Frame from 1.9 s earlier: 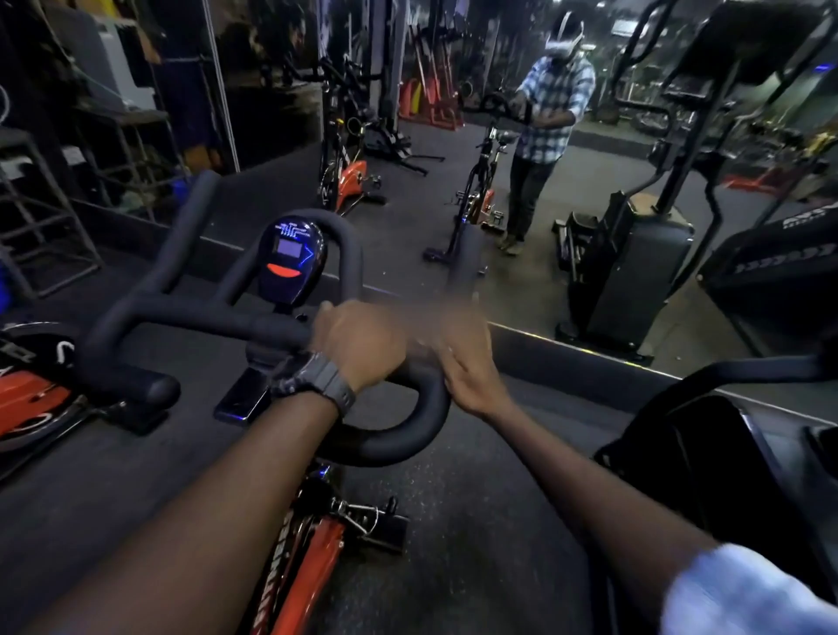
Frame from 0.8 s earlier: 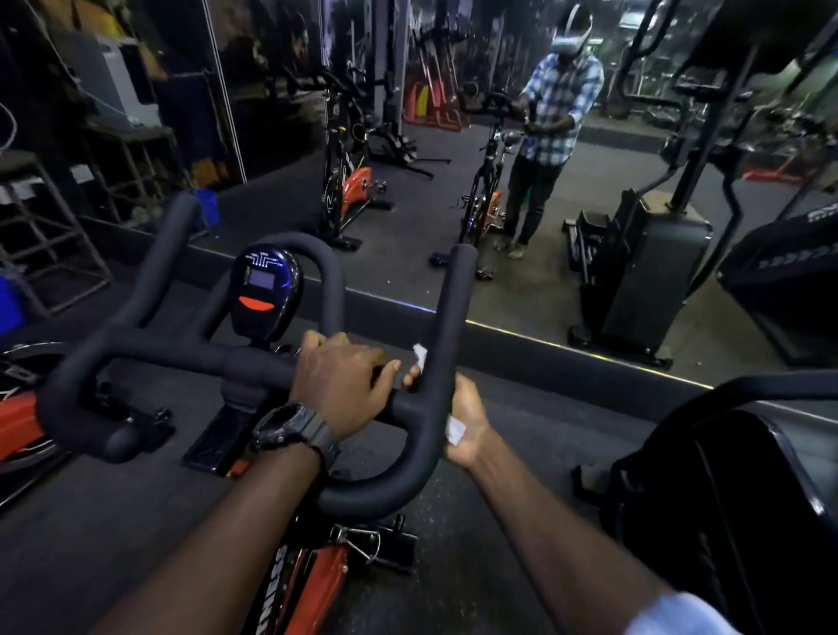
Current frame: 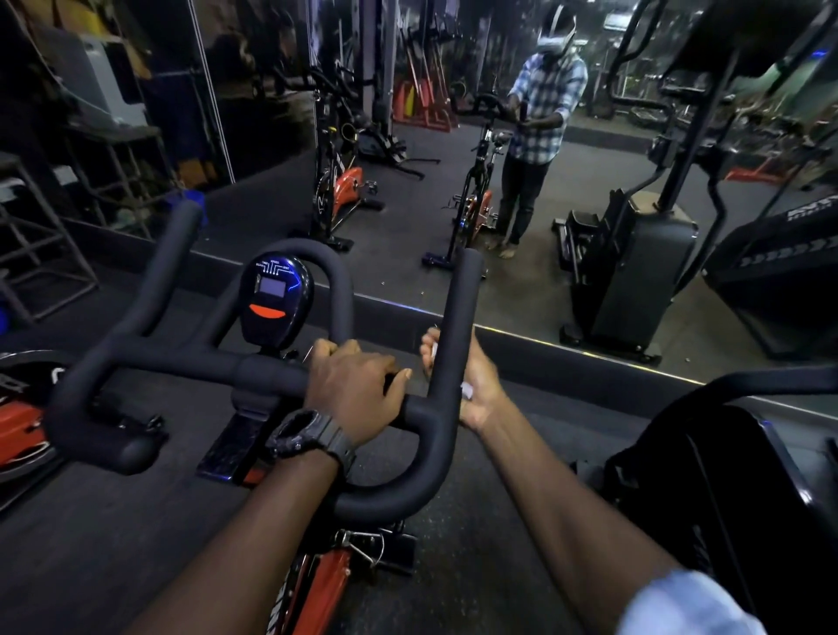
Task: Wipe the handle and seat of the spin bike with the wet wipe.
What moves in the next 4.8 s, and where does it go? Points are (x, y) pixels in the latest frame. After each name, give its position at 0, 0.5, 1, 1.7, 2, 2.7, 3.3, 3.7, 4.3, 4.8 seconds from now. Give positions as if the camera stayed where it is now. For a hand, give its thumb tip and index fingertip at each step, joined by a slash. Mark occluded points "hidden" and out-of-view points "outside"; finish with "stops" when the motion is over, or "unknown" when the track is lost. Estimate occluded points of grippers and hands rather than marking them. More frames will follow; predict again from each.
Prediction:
white wet wipe: (467, 390) (460, 244) (454, 271) (482, 278) (477, 287) (342, 537) (467, 415) (348, 361) (290, 369) (308, 428)
left hand: (405, 370)/(386, 383) (408, 367)/(395, 373) (394, 356)/(397, 344) (373, 403)/(368, 410) (382, 409)/(370, 415) (376, 405)/(370, 409) (325, 392)/(327, 382) (290, 390)/(280, 370) (257, 387)/(263, 357) (255, 379)/(256, 359)
right hand: (464, 322)/(429, 335) (454, 223)/(460, 217) (461, 315)/(442, 253) (477, 277)/(485, 268) (475, 295)/(456, 299) (331, 527)/(312, 511) (461, 427)/(445, 419) (343, 369)/(357, 383) (312, 404)/(289, 395) (337, 406)/(308, 393)

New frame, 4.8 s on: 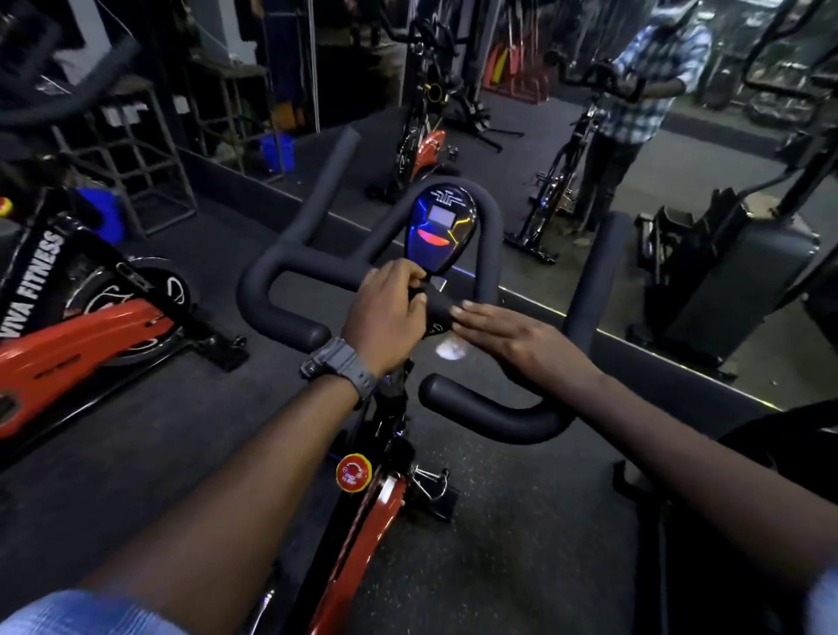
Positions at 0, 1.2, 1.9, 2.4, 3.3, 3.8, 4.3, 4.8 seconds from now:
white wet wipe: (452, 348) (389, 324) (376, 354) (384, 278) (352, 274) (365, 261) (376, 249) (402, 188)
left hand: (417, 295)/(419, 279) (354, 283)/(368, 273) (360, 272)/(363, 268) (357, 275)/(360, 264) (326, 209)/(350, 238) (313, 202)/(338, 221) (317, 172)/(340, 199) (366, 189)/(390, 203)
right hand: (482, 333)/(455, 318) (410, 342)/(388, 337) (386, 347)/(377, 342) (405, 294)/(404, 282) (374, 277)/(369, 259) (332, 258)/(323, 235) (369, 208)/(367, 205) (410, 194)/(403, 186)

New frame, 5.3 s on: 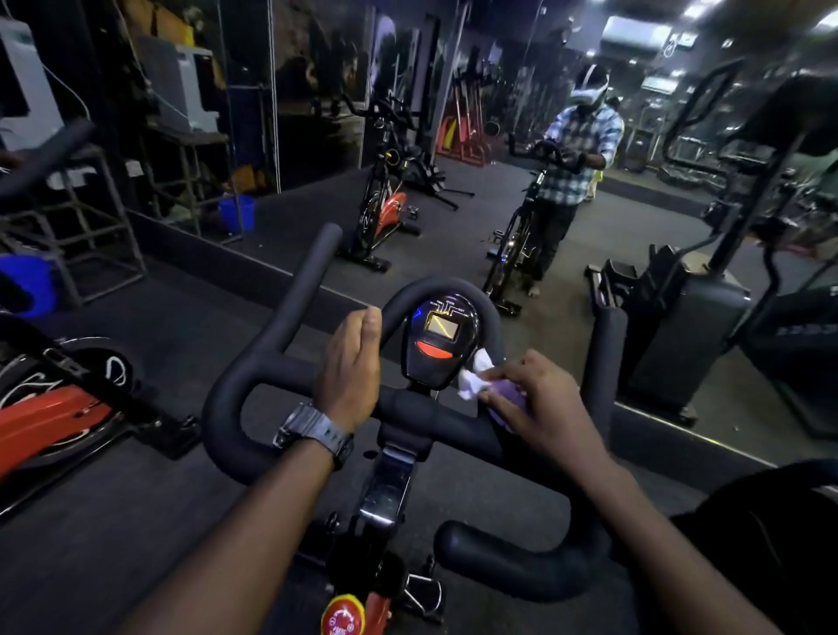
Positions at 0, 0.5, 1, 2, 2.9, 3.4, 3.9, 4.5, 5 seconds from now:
white wet wipe: (479, 380) (467, 413) (468, 393) (506, 347) (502, 321) hidden hidden (493, 299) (473, 294)
right hand: (485, 398)/(486, 384) (491, 439)/(482, 430) (501, 399)/(491, 390) (505, 281)/(468, 306) (477, 314)/(456, 301) unknown

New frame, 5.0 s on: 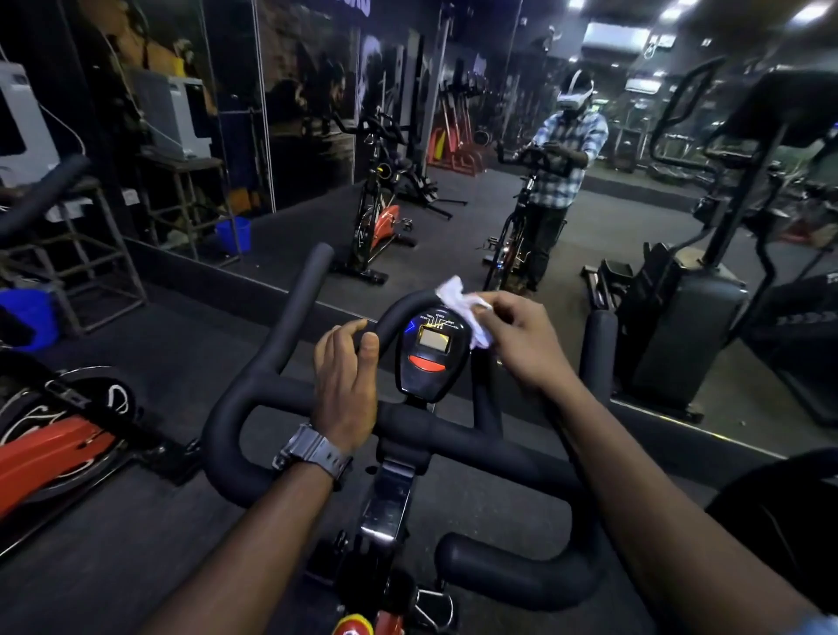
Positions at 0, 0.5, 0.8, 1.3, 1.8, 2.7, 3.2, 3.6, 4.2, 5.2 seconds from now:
white wet wipe: (462, 306) (462, 375) (430, 295) (421, 310) (384, 333) (380, 365) hidden hidden hidden hidden
left hand: (362, 335)/(368, 324) (361, 333)/(367, 325) (363, 335)/(368, 326) (362, 335)/(370, 328) (360, 336)/(373, 332) (360, 331)/(372, 333) (201, 339)/(244, 333) (208, 343)/(246, 344) (199, 345)/(238, 344) (169, 356)/(191, 340)
right hand: (475, 306)/(459, 306) (469, 312)/(423, 340) (449, 289)/(424, 305) (452, 353)/(427, 310) (415, 370)/(394, 346) (396, 406)/(381, 394) (271, 384)/(244, 372) (336, 402)/(277, 386) (240, 387)/(279, 360) (218, 392)/(241, 392)

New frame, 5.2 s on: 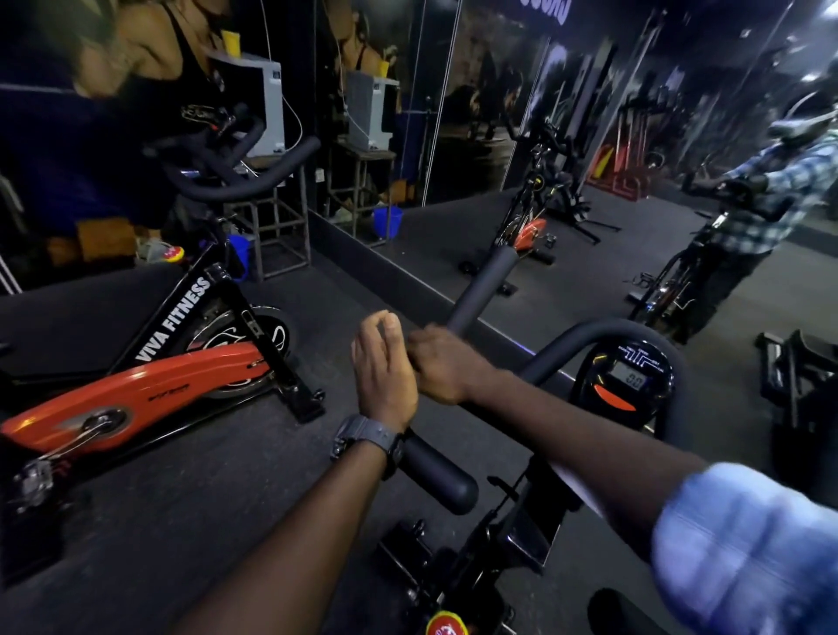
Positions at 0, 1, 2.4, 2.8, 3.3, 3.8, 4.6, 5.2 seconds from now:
white wet wipe: hidden (486, 256) (451, 356) (457, 331) (504, 286) (443, 324) (431, 375) (419, 425)
left hand: (389, 321)/(393, 310) (409, 314)/(424, 325) (406, 313)/(420, 327) (404, 313)/(418, 330) (409, 315)/(422, 329) (374, 313)/(391, 314) (326, 394)/(376, 391) (348, 395)/(392, 395)
right hand: (398, 361)/(410, 366) (483, 278)/(475, 262) (434, 309)/(438, 340) (406, 339)/(424, 356) (526, 255)/(505, 259) (413, 354)/(393, 340) (440, 508)/(397, 480) (400, 384)/(388, 433)

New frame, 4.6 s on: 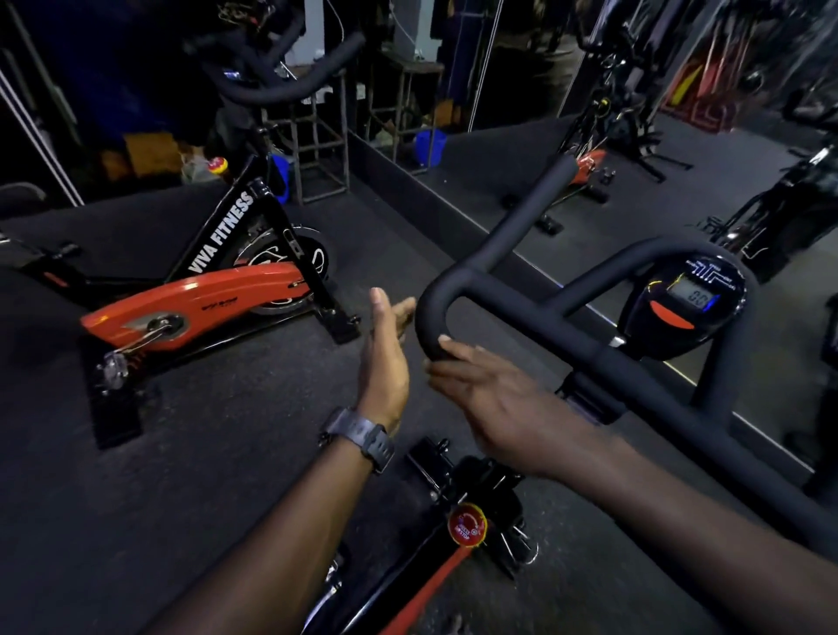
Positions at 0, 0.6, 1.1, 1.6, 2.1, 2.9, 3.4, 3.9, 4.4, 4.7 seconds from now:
white wet wipe: (474, 284) (459, 329) (459, 330) (399, 323) (395, 347) (384, 411) hidden outside outside outside
left hand: (370, 287)/(418, 295) (392, 290)/(433, 299) (400, 291)/(431, 297) (371, 274)/(399, 278) (372, 281)/(403, 287) (325, 509)/(372, 411) unknown
right hand: (474, 406)/(433, 379) (443, 287)/(427, 334) (422, 316)/(438, 359) (412, 325)/(413, 275) (421, 337)/(415, 286) (399, 433)/(384, 427) unknown

